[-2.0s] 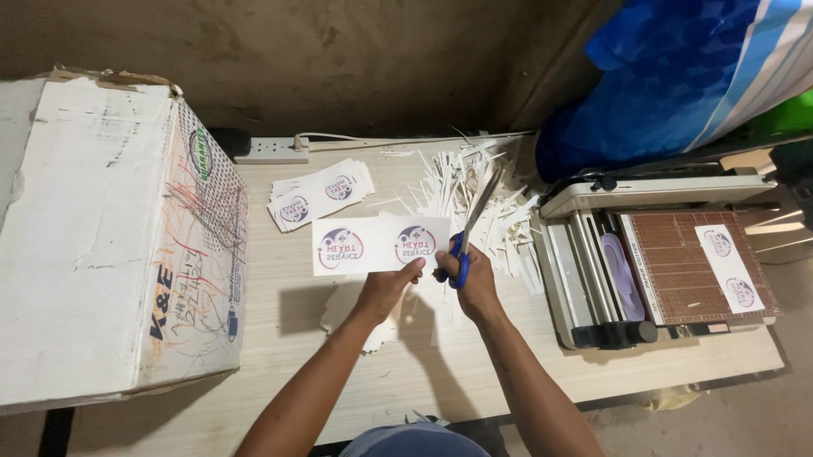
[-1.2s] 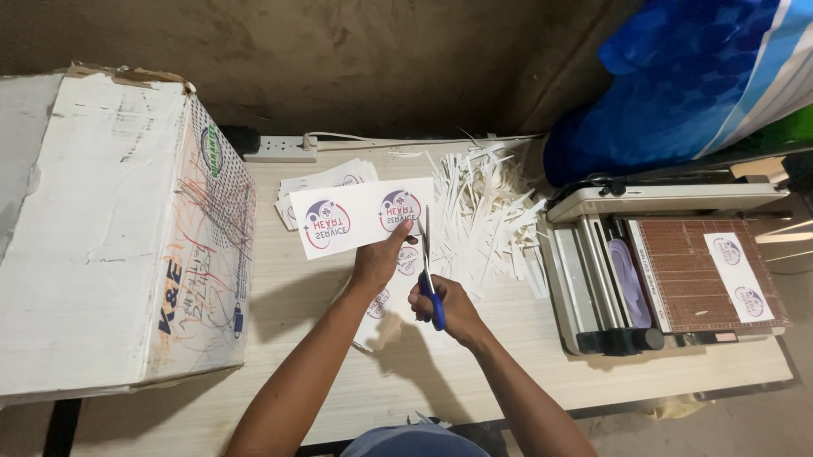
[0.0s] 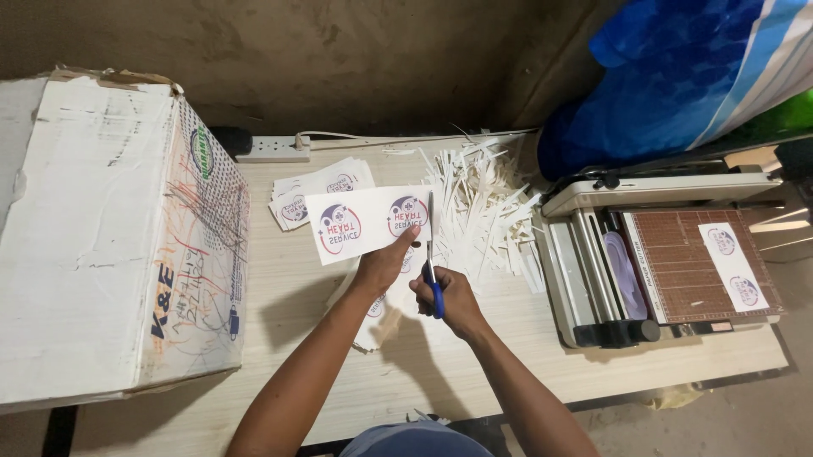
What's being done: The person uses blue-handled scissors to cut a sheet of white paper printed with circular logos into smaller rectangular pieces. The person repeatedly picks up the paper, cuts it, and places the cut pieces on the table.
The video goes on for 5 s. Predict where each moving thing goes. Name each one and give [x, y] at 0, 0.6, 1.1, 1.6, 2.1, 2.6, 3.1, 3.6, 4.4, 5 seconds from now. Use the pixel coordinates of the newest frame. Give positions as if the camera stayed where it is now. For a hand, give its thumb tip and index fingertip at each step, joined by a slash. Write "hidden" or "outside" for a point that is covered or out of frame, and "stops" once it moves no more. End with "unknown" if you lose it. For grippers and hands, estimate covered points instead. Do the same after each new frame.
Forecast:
blue-handled scissors: [432, 261] [438, 261] [473, 241] [457, 245] [425, 275] [428, 270] [429, 270] [434, 260] [440, 255] [443, 258]
white paper strip with two round logos: [371, 222] [380, 225] [401, 225] [405, 196] [393, 167] [396, 167] [397, 168] [409, 187] [418, 199] [418, 205]
left hand: [417, 228]/[416, 226] [426, 234]/[422, 227] [419, 276]/[426, 260] [412, 242]/[407, 224] [401, 216]/[396, 196] [404, 215]/[399, 194] [405, 216]/[404, 198] [414, 232]/[413, 220] [419, 247]/[418, 231] [420, 250]/[419, 236]
right hand: [411, 282]/[419, 289] [417, 278]/[425, 290] [447, 259]/[449, 257] [434, 262]/[435, 266] [408, 298]/[411, 299] [409, 289]/[414, 294] [410, 289]/[418, 297] [413, 279]/[419, 286] [418, 270]/[423, 280] [419, 266]/[424, 279]

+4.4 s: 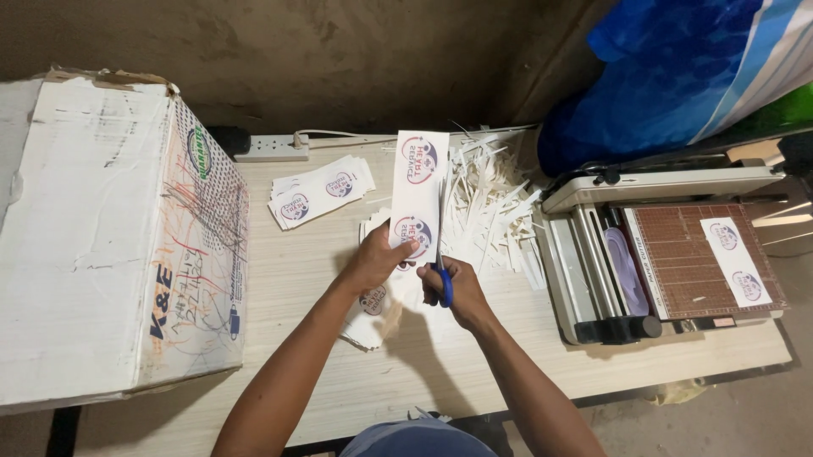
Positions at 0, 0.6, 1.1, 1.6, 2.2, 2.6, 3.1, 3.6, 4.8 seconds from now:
blue-handled scissors: [440, 251] [443, 255] [452, 249] [456, 247] [505, 223] [488, 243] [458, 272] stops
white paper strip with two round logos: [417, 196] [417, 202] [425, 215] [429, 223] [433, 257] [415, 249] [331, 216] [309, 195] [314, 191]
left hand: [418, 244]/[417, 228] [419, 247]/[419, 233] [429, 260]/[427, 250] [429, 269]/[432, 257] [405, 286]/[404, 267] [368, 259]/[368, 252] [299, 241]/[300, 239] [280, 219]/[278, 217] [388, 237]/[387, 230]
right hand: [418, 267]/[423, 277] [418, 263]/[424, 276] [429, 253]/[427, 260] [431, 252]/[432, 259] [474, 234]/[480, 230] [460, 258]/[462, 260] [442, 290]/[457, 298] [458, 295]/[462, 298] [457, 291]/[458, 289]

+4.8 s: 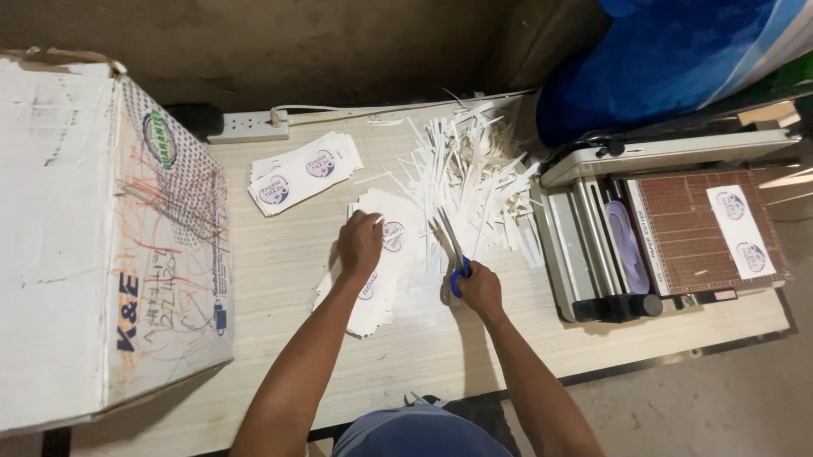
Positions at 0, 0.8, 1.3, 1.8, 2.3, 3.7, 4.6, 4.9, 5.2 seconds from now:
blue-handled scissors: [457, 256] [457, 256] [458, 257] [448, 221] [410, 211] [466, 242] [467, 239] [459, 228] [458, 223]
white paper strip with two round logos: [381, 264] [381, 264] [381, 264] [381, 264] [381, 264] [389, 262] [368, 234] [371, 232] [376, 225]
left hand: [381, 224]/[380, 216] [385, 249]/[384, 238] [378, 247]/[382, 239] [381, 247]/[386, 240] [384, 249]/[387, 242] [389, 235]/[405, 217] [337, 211]/[337, 204] [318, 225]/[316, 219] [307, 232]/[324, 219]
right hand: [456, 278]/[457, 275] [455, 279]/[461, 282] [454, 279]/[461, 281] [436, 240]/[440, 236] [422, 227]/[424, 220] [468, 265]/[471, 257] [460, 258]/[470, 256] [440, 239]/[435, 245] [434, 241]/[438, 241]

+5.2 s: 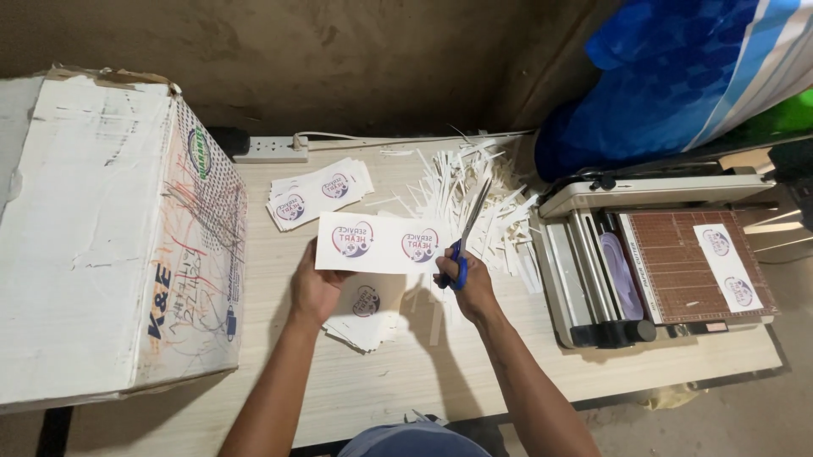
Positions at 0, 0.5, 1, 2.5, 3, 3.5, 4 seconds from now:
blue-handled scissors: [462, 242] [435, 248] [417, 273] [441, 260] [470, 242] [425, 280] [423, 277]
white paper strip with two round logos: [385, 244] [357, 234] [345, 213] [375, 218] [425, 207] [381, 172] [389, 171]
left hand: [323, 244]/[339, 233] [400, 244]/[395, 235] [396, 219]/[393, 208] [425, 237]/[420, 224] [422, 252]/[420, 239] [395, 218]/[388, 206] [399, 217]/[392, 203]
right hand: [440, 259]/[443, 259] [413, 267]/[415, 269] [400, 295]/[404, 296] [419, 276]/[427, 285] [442, 259]/[447, 259] [407, 302]/[411, 303] [404, 296]/[410, 300]

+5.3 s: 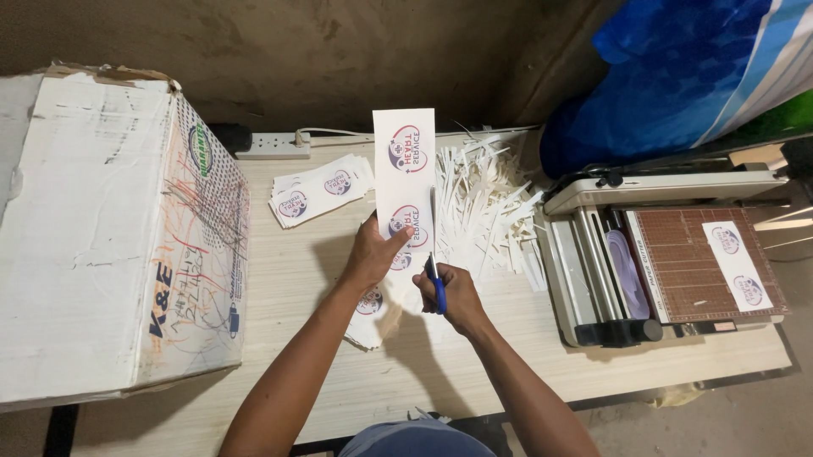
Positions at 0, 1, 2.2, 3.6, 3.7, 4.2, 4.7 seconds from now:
blue-handled scissors: [433, 259] [444, 256] [458, 240] [436, 267] [431, 275] [430, 270] [435, 267]
white paper strip with two round logos: [405, 188] [414, 200] [429, 219] [359, 214] [358, 210] [365, 213] [377, 216]
left hand: [413, 229]/[408, 213] [420, 244]/[416, 226] [433, 265]/[431, 243] [404, 223]/[399, 211] [404, 218]/[398, 205] [411, 220]/[407, 212] [418, 229]/[412, 217]
right hand: [414, 275]/[421, 287] [418, 263]/[425, 277] [433, 242]/[437, 249] [414, 289]/[417, 289] [410, 297]/[414, 295] [410, 289]/[416, 296] [414, 285]/[421, 293]

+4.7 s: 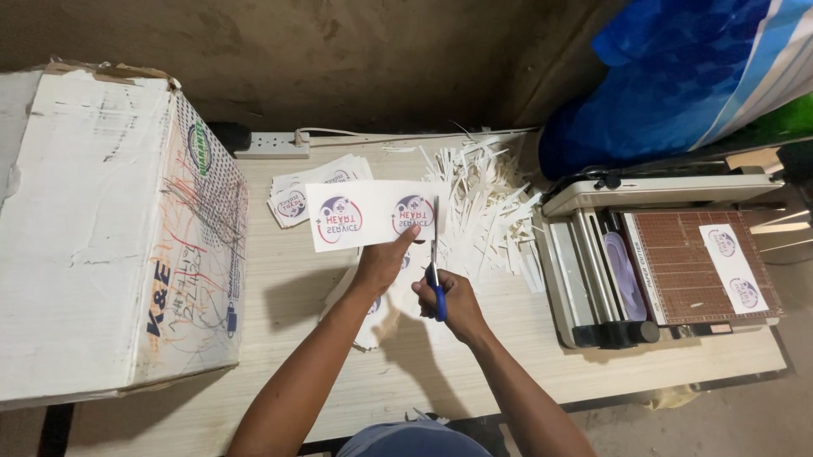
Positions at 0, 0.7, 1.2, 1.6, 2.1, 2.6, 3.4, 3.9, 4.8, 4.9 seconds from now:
blue-handled scissors: [434, 265] [442, 261] [475, 244] [472, 238] [441, 268] [421, 277] [426, 271] [430, 261] [441, 251] [442, 251]
white paper strip with two round logos: [376, 215] [385, 224] [395, 221] [414, 213] [390, 186] [390, 175] [401, 180] [408, 192] [419, 206] [420, 206]
left hand: [418, 227]/[412, 216] [426, 235]/[421, 222] [417, 258]/[422, 246] [419, 252]/[418, 241] [397, 228]/[393, 214] [398, 219]/[394, 205] [405, 223]/[402, 208] [413, 233]/[409, 220] [420, 248]/[419, 232] [420, 248]/[420, 232]
right hand: [414, 284]/[421, 291] [421, 278]/[428, 289] [448, 257]/[452, 254] [445, 255]/[450, 253] [420, 291]/[422, 292] [401, 298]/[408, 302] [406, 290]/[414, 298] [410, 279]/[418, 290] [418, 263]/[424, 275] [418, 263]/[423, 274]

